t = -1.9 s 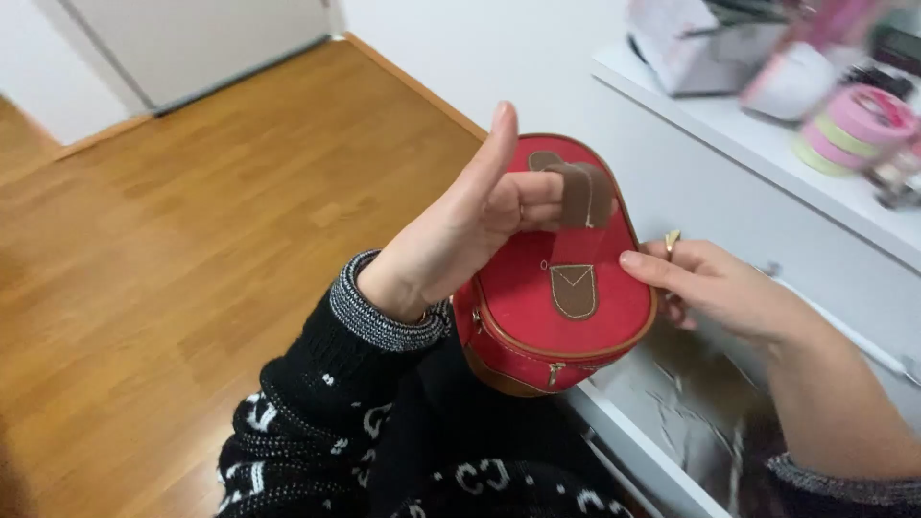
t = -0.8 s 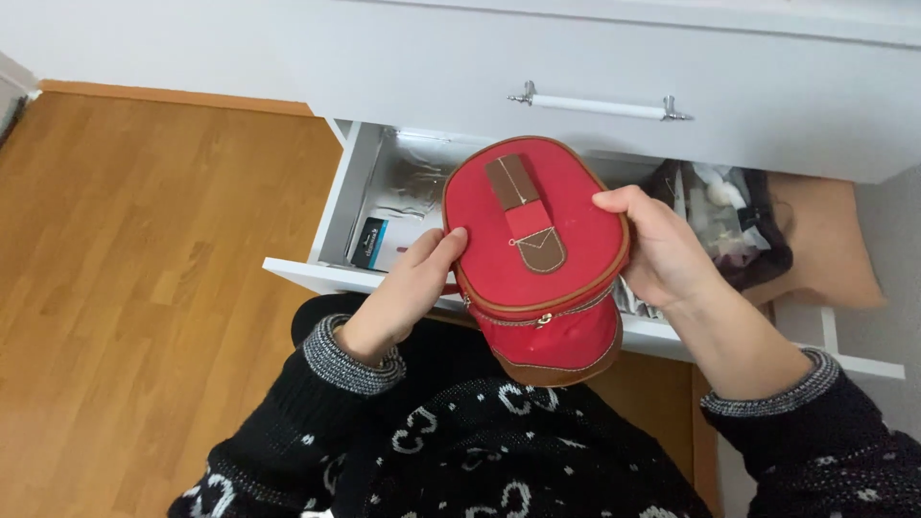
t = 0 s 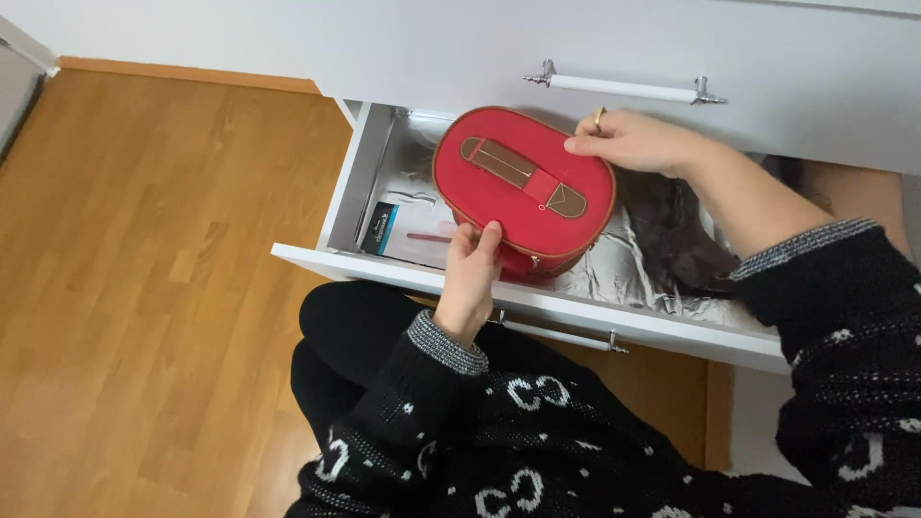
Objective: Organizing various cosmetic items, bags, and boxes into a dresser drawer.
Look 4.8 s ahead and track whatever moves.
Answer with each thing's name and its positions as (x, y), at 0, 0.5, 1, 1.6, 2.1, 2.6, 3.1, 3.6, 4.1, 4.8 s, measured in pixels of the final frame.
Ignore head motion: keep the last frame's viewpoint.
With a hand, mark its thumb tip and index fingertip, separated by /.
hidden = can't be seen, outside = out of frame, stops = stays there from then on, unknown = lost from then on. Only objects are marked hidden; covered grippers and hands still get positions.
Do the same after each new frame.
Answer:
red cosmetic bag with brown trim: (524, 190) (567, 209) (610, 218) (621, 215) (645, 195) (670, 191) (678, 180) (686, 182) (694, 174) (683, 181)
dark brown toiletry bag with tan flap: (682, 237) (682, 237) (682, 237) (682, 237) (682, 237) (779, 212) (786, 212) (796, 209) (791, 215) (780, 227)
left hand: (505, 215)/(504, 229) (540, 226)/(539, 233) (565, 222)/(564, 227) (612, 230)/(565, 218) (635, 201)/(605, 174) (672, 189)/(631, 161) (645, 158)/(626, 169) (670, 171)/(675, 198) (702, 148)/(659, 188) (681, 165)/(650, 195)
right hand: (573, 145)/(583, 160) (619, 186)/(623, 198) (658, 224)/(658, 236) (692, 287)/(697, 296) (781, 241)/(805, 227) (835, 251)/(814, 261) (882, 304)/(873, 309) (855, 309)/(806, 338) (863, 259)/(828, 284) (846, 233)/(793, 257)

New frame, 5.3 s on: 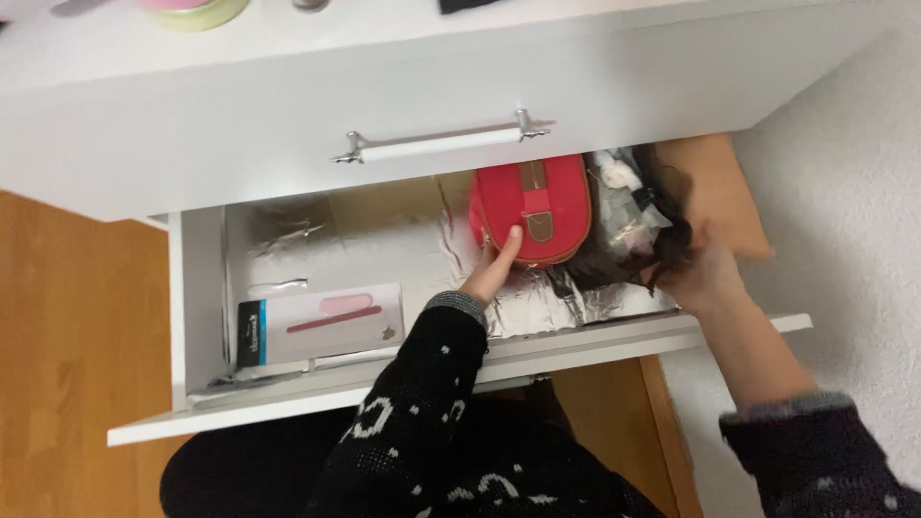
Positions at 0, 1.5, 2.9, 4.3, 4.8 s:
dark brown toiletry bag with tan flap: (638, 213) (509, 282) stops
white nail file package: (319, 325) (319, 325) (316, 289) (203, 260) (201, 249)
left hand: (537, 220)/(506, 231) (407, 298)/(402, 274) (267, 368)/(265, 352) (193, 291)/(179, 283) (191, 276)/(183, 281)
right hand: (705, 207)/(657, 223) (430, 305)/(442, 295) (343, 284)/(338, 255) (205, 336)/(209, 295) (200, 322)/(191, 275)

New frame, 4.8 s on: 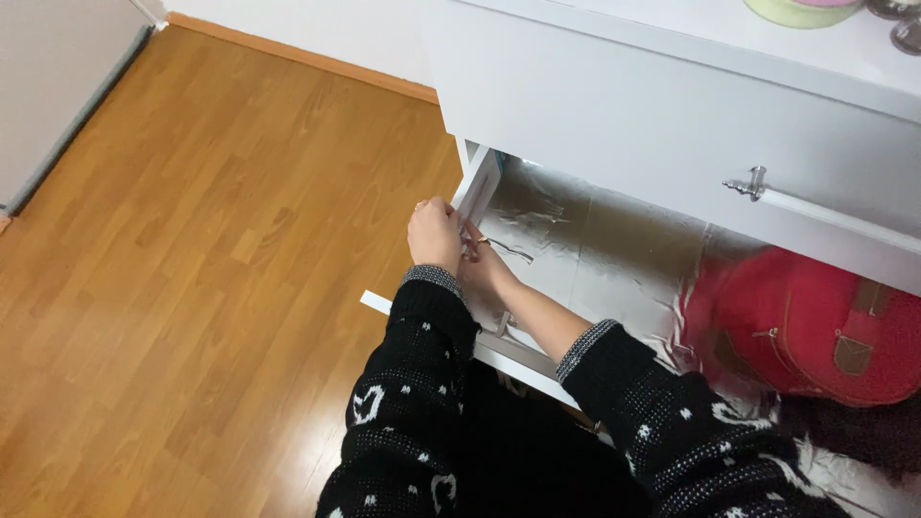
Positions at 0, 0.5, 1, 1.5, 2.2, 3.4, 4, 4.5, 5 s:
white nail file package: (479, 201) (479, 197) (478, 203) (472, 220) stops
left hand: (457, 217)/(449, 218) (459, 211)/(452, 212) (459, 212)/(452, 209) (405, 279)/(407, 273) (583, 420)/(574, 421) (551, 352)/(548, 342) stops
right hand: (451, 260)/(461, 218) (455, 257)/(475, 221) (486, 249)/(502, 210) (740, 411)/(760, 421) outside outside outside outside unknown

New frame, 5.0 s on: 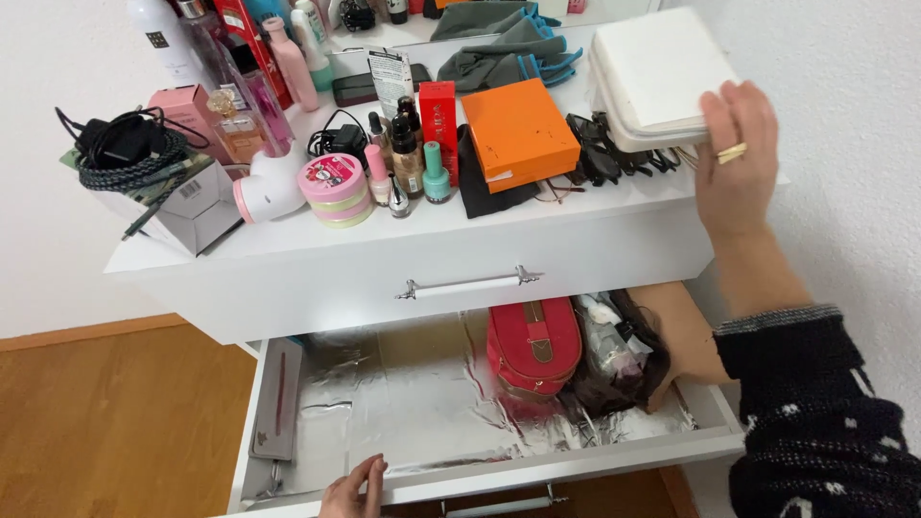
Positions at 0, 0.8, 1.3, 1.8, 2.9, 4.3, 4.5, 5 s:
white rectangular case: (665, 78) (534, 315) (451, 381) (413, 399) (457, 348) stops
left hand: (380, 466)/(382, 460) (452, 436)/(455, 396) (428, 412)/(432, 407) (402, 422)/(394, 420) (346, 462)/(352, 452) (352, 466)/(356, 456) stops
right hand: (713, 119)/(710, 100) (640, 340)/(608, 337) (518, 406)/(499, 407) (478, 421)/(462, 424) (459, 352)/(468, 369) (448, 391)/(433, 389) (446, 390)/(433, 387) (472, 399)/(428, 390)

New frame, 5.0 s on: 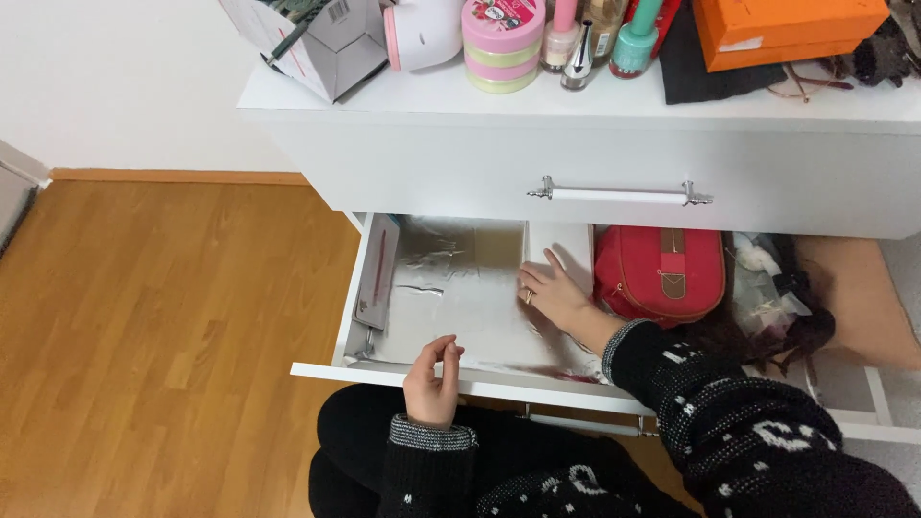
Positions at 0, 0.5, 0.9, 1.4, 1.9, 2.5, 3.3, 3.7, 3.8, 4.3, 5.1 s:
white rectangular case: (558, 253) (585, 264) stops
orange box: (786, 32) (786, 32) (786, 32) (786, 32) outside (884, 29) (594, 300) (596, 340) (592, 334) (559, 265) (570, 251)
left hand: (453, 349)/(455, 339) (452, 347)/(454, 337) (449, 343)/(453, 332) (441, 340)/(445, 330) (440, 342)/(445, 331) (562, 283)/(592, 249) (551, 329)/(536, 298) (558, 357)/(547, 331) (569, 347)/(545, 329) (543, 269)/(527, 270) (550, 244)/(532, 242)
right hand: (564, 310)/(520, 292) (528, 310)/(540, 305) (706, 234)/(747, 241) (806, 57)/(837, 16) (808, 45)/outside (853, 133)/(888, 110) (625, 379)/(640, 329) (618, 308)/(606, 303) (608, 298)/(607, 291) (574, 349)/(599, 322) (590, 355)/(593, 331)

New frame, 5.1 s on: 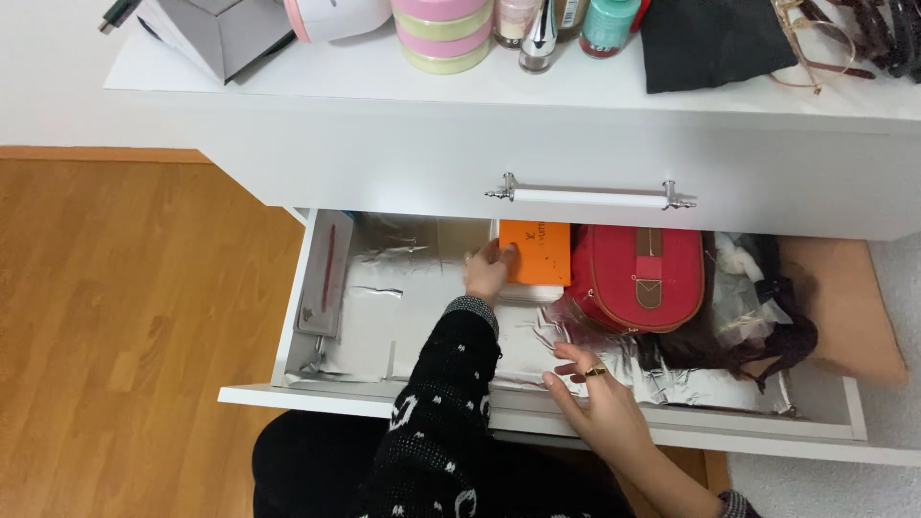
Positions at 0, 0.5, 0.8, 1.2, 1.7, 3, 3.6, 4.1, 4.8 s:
left hand: (513, 245)/(495, 239) (498, 217)/(496, 220) (499, 220)/(493, 219) (525, 233)/(489, 218) (529, 290)/(501, 247) (524, 293)/(498, 250) (498, 311)/(481, 288) (440, 396)/(436, 373) (437, 404)/(444, 395)
right hand: (549, 378)/(555, 347) (548, 381)/(554, 352) (546, 382)/(553, 354) (552, 377)/(555, 354) (555, 380)/(558, 358) (628, 330)/(616, 281) (736, 302)/(750, 333) (742, 279)/(754, 314) (396, 44)/outside

